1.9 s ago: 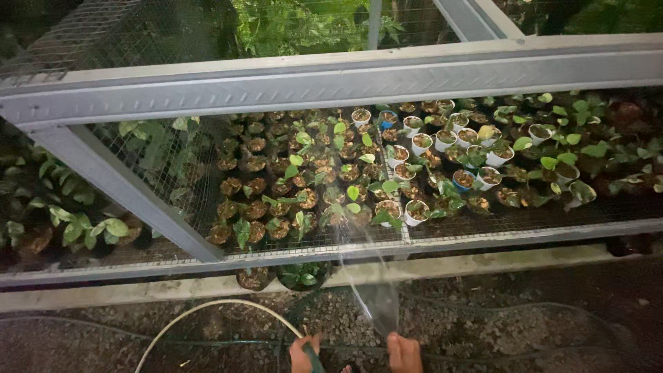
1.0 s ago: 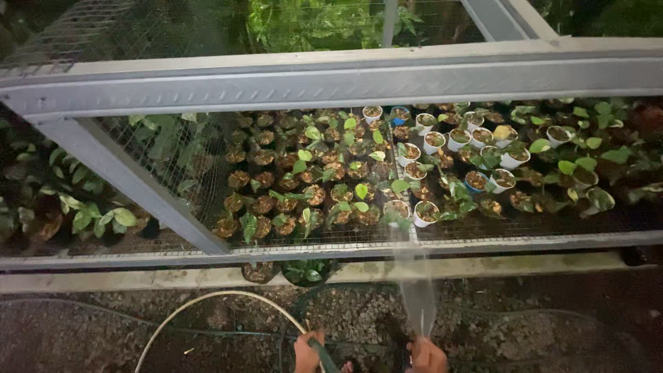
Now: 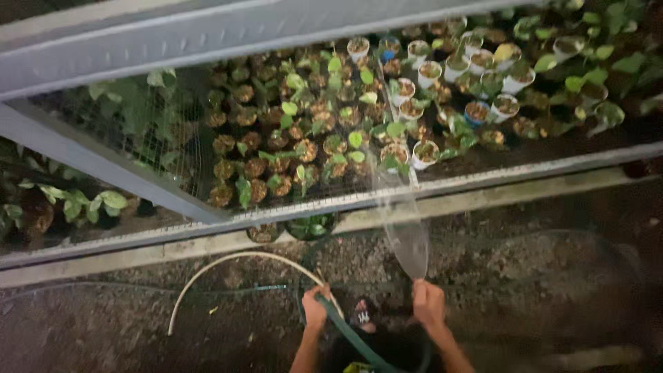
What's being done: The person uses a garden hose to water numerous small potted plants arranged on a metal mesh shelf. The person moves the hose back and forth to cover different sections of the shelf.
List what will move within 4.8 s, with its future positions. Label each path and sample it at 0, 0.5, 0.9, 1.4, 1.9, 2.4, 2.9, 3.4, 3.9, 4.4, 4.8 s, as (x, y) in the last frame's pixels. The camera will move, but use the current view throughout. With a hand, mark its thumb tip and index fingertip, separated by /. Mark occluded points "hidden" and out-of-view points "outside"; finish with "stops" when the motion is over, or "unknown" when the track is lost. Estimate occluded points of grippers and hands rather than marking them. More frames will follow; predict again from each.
green garden hose: (347, 332) (352, 341) (344, 334) (350, 324) (359, 320) (366, 338) (372, 334) (374, 326) (369, 326) (361, 328) (359, 328)
left hand: (331, 274)/(330, 286) (331, 271)/(328, 288) (332, 269)/(325, 288) (346, 261)/(336, 277) (354, 270)/(339, 291) (354, 276)/(340, 294) (360, 274)/(346, 293) (359, 271)/(347, 290) (355, 271)/(342, 291) (345, 275)/(335, 292) (342, 274)/(332, 292)
right hand: (418, 275)/(417, 290) (419, 280)/(413, 294) (411, 275)/(409, 291) (393, 273)/(391, 279) (403, 271)/(408, 289) (403, 280)/(404, 298) (415, 281)/(408, 298) (433, 273)/(425, 291) (396, 278)/(401, 296) (389, 278)/(389, 294) (389, 277)/(390, 292)

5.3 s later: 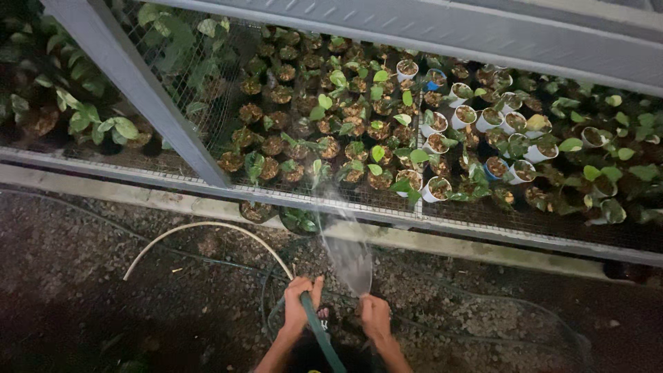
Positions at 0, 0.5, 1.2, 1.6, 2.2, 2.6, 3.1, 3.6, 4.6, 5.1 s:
green garden hose: (320, 334) (323, 328) (320, 326) (318, 323) (323, 321) (320, 323) (321, 324) (321, 324) (323, 320) (318, 314)
right hand: (364, 291)/(362, 306) (391, 290)/(389, 309) (373, 292)/(368, 306) (389, 289)/(385, 307) (399, 299)/(389, 314) (393, 297)/(389, 315) (374, 292)/(375, 311) (392, 289)/(391, 314) (382, 290)/(379, 310) (368, 273)/(370, 296)

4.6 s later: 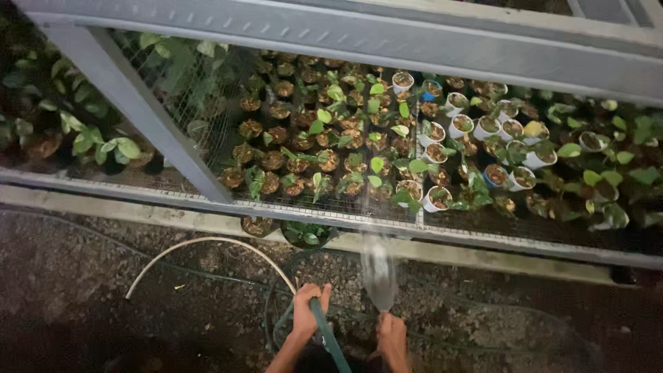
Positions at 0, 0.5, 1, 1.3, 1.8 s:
green garden hose: (327, 335) (323, 329) (319, 329) (318, 331) (342, 331)
left hand: (329, 284)/(313, 300) (322, 282)/(310, 299) (310, 281)/(298, 301) (301, 284)/(294, 304) (318, 278)/(313, 299)
right hand: (386, 302)/(384, 323) (371, 285)/(374, 309) (360, 280)/(366, 297) (352, 279)/(357, 291) (386, 265)/(385, 282)

